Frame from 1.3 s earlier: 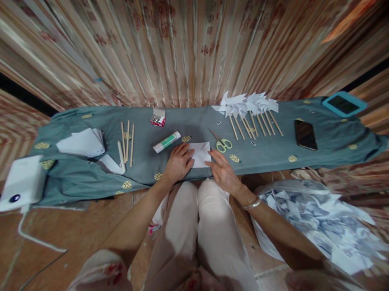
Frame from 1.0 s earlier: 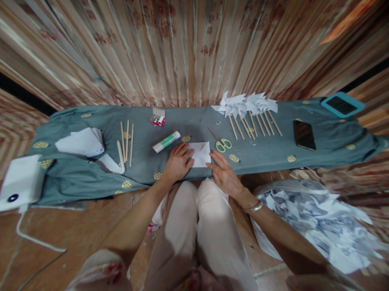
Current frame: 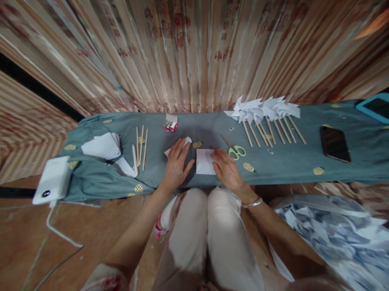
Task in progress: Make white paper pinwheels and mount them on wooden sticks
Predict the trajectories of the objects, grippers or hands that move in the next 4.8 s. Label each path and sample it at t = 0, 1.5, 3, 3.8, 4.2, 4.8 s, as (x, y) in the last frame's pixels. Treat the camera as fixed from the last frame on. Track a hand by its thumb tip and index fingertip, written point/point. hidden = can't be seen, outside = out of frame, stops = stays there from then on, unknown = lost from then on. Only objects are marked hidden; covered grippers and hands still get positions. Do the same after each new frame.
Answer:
green and white glue stick: (181, 145) (215, 159) (229, 137) (233, 148) (225, 146) (218, 150)
white glue stick cap: (168, 153) (199, 172) (177, 156) stops
left hand: (192, 160)/(191, 143) (204, 163)/(206, 164) (207, 167)/(211, 164) (203, 174)/(207, 164) (212, 180)/(213, 166) (214, 180)/(215, 166)
right hand: (214, 163)/(208, 156) (215, 156)/(212, 157) (230, 125)/(227, 134) (228, 144)/(226, 148) (212, 152)/(217, 152) (208, 158)/(212, 153)

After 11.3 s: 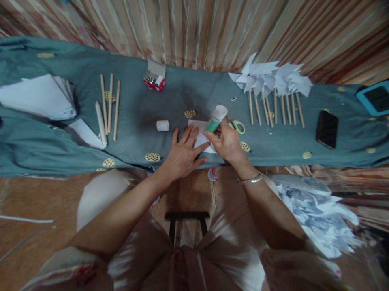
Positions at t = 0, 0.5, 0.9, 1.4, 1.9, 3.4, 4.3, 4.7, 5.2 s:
green and white glue stick: (215, 121) (211, 120) (210, 123) (215, 123) (212, 117) (208, 120) (204, 122) (197, 125) (167, 120)
white glue stick cap: (163, 126) (163, 126) (163, 126) (163, 126) (163, 126) (181, 128) (183, 129) (178, 133) (151, 128)
left hand: (206, 159)/(209, 144) (205, 159)/(209, 144) (205, 159)/(209, 144) (205, 159)/(210, 144) (206, 159)/(210, 144) (183, 134)/(183, 124) (185, 134)/(184, 125) (184, 136)/(183, 125) (159, 128)/(158, 122)
right hand: (203, 130)/(209, 126) (199, 129)/(206, 125) (198, 132)/(204, 128) (202, 132)/(209, 128) (199, 126)/(206, 123) (205, 119)/(208, 118) (196, 122)/(196, 123) (188, 127)/(188, 128) (215, 134)/(213, 132)

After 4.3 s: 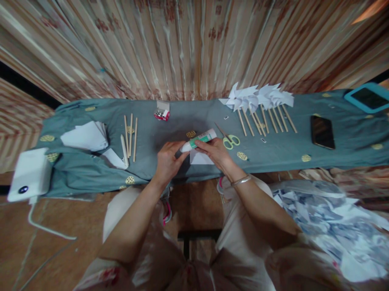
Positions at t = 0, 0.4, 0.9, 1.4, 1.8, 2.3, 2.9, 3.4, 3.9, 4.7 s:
white paper square with diagonal cuts: (201, 156) (201, 156) (201, 156) (204, 150) (205, 149) (205, 153) stops
green and white glue stick: (201, 140) (196, 143) (173, 141) stops
white glue stick cap: (185, 147) (182, 151) (162, 149) stops
left hand: (188, 151)/(187, 144) (188, 153)/(186, 144) (168, 148)/(167, 144) (205, 167)/(206, 161) (204, 163)/(204, 163) (205, 167)/(205, 167) (207, 169)/(209, 167) stops
right hand: (195, 141)/(196, 142) (189, 145)/(190, 146) (213, 148)/(212, 147) (218, 162)/(207, 155) (214, 165)/(208, 156) (211, 162)/(209, 161) (208, 161)/(207, 160) (208, 160)/(208, 159) (208, 161)/(208, 159) (209, 163)/(207, 160)

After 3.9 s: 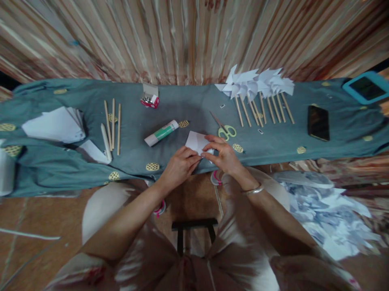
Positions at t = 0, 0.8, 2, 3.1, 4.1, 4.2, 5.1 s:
left hand: (200, 162)/(203, 159) (200, 161)/(202, 159) (200, 161)/(202, 159) (200, 161)/(201, 158) (201, 162)/(200, 157) (201, 160)/(201, 157) (196, 164)/(196, 164)
right hand: (202, 154)/(202, 152) (202, 157)/(201, 152) (206, 157)/(197, 151) (209, 151)/(198, 147) (220, 141)/(215, 132) (233, 134)/(227, 125) (206, 159)/(204, 159)

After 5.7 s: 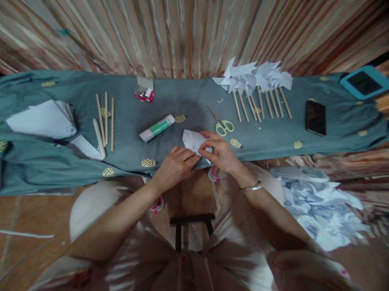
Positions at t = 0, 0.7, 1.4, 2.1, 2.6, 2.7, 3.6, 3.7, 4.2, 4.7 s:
left hand: (195, 163)/(199, 159) (196, 161)/(198, 159) (197, 161)/(198, 158) (196, 161)/(198, 158) (197, 161)/(198, 159) (197, 161)/(197, 159) (186, 151)/(190, 149) (185, 151)/(190, 149) (190, 154)/(193, 149) (196, 157)/(196, 155)
right hand: (200, 151)/(199, 152) (199, 150)/(199, 152) (200, 150)/(199, 151) (199, 150)/(195, 149) (197, 153)/(190, 153) (198, 153)/(190, 153) (211, 145)/(201, 139) (211, 145)/(201, 141) (210, 148)/(201, 146) (211, 151)/(201, 148)

